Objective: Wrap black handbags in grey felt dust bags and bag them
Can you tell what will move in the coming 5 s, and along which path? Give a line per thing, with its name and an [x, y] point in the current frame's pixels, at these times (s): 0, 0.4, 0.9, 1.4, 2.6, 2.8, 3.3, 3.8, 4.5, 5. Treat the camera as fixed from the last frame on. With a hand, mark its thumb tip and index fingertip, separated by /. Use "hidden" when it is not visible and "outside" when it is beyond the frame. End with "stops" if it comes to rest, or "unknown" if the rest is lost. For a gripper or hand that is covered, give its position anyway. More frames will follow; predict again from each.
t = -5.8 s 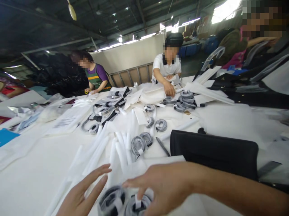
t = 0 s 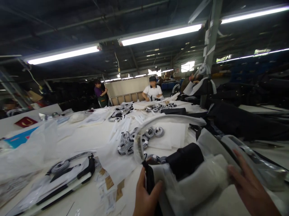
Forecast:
black handbag with wrapped handle and buckle: [189, 174] [187, 181] [187, 204] [192, 183] [205, 197] [208, 197] [218, 202] [200, 189] [190, 193] [185, 191]
single coiled grey strap: [156, 160] [156, 160] [154, 167] [165, 165] [203, 171] [213, 173] [250, 184] [202, 149] [190, 167] [181, 166]
tan paper strip: hidden hidden hidden hidden [229, 170] [229, 170] [229, 170] [213, 163] [210, 162] [200, 159]
left hand: [160, 179]/[152, 163] [180, 207]/[172, 187] [156, 172]/[154, 161] [162, 160]/[160, 153] [201, 156]/[190, 147] [206, 160]/[191, 150] [217, 166]/[210, 175] [185, 145]/[182, 149] [178, 152]/[173, 154] [175, 153]/[175, 156]
right hand: [226, 166]/[232, 151] [208, 193]/[198, 172] [217, 193]/[190, 173] [192, 178]/[180, 170] [193, 176]/[188, 171] [195, 176]/[190, 170] [202, 178]/[197, 170] [217, 165]/[214, 164] [212, 162]/[212, 166] [214, 170]/[206, 171]

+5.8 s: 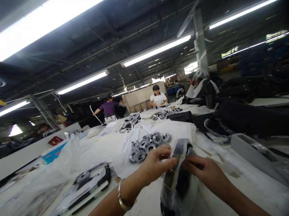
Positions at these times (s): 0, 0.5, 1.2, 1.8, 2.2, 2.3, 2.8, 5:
black handbag with wrapped handle and buckle: [179, 183] [179, 183] [179, 188] [181, 187] [183, 188] [185, 189] [186, 191] [183, 181]
tan paper strip: [182, 160] [183, 157] [168, 152] [188, 167] [183, 162] [182, 164] [179, 164] [173, 162]
left hand: [182, 160]/[182, 159] [179, 161]/[182, 164] [181, 164]/[158, 141] [174, 161]/[174, 160] [180, 164]/[180, 161] [179, 164]/[181, 160] [174, 167]/[178, 158] [176, 161]/[168, 156]
right hand: [181, 161]/[179, 164] [181, 157]/[174, 159] [181, 159]/[173, 153] [193, 160]/[185, 162] [183, 165]/[177, 160] [182, 164]/[178, 161] [179, 165]/[183, 172] outside

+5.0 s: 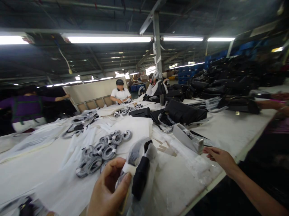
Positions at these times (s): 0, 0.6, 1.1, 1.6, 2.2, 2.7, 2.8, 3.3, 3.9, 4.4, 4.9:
black handbag with wrapped handle and buckle: [140, 183] [145, 198] [141, 194] [144, 207] [142, 169] [136, 182] stops
single coiled grey strap: [124, 178] [135, 169] [134, 172] [137, 173] hidden hidden hidden [138, 158] stops
tan paper strip: [129, 170] [138, 171] [138, 169] [140, 174] [135, 156] [133, 148] stops
left hand: [132, 168]/[124, 162] [137, 179]/[132, 166] [136, 175]/[132, 167] [144, 182]/[136, 172] [138, 209]/[115, 185] outside outside outside outside/[75, 211] outside outside
right hand: [203, 147]/[203, 150] [138, 176]/[144, 188] [142, 168]/[149, 178] [145, 176]/[158, 144] unknown

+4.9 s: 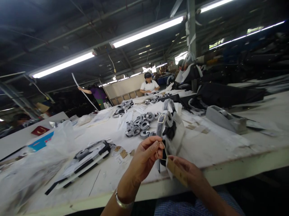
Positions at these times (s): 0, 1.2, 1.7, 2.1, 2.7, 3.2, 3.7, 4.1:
paper hang tag with string: [177, 171] [185, 142] [176, 139] [178, 138] [167, 133] [166, 133] [162, 136] [162, 138]
left hand: [159, 143]/[160, 140] [156, 129]/[157, 129] [156, 129]/[156, 132] [146, 132]/[150, 133] [159, 134]/[159, 131] [160, 133]/[160, 125] [157, 135]/[153, 129] [156, 138]/[155, 135]
right hand: [172, 160]/[166, 159] [172, 128]/[171, 132] [166, 134]/[163, 129] [172, 138]/[174, 137] [161, 133]/[157, 120] [160, 133]/[153, 119] [160, 129]/[160, 118] [163, 129]/[165, 120]

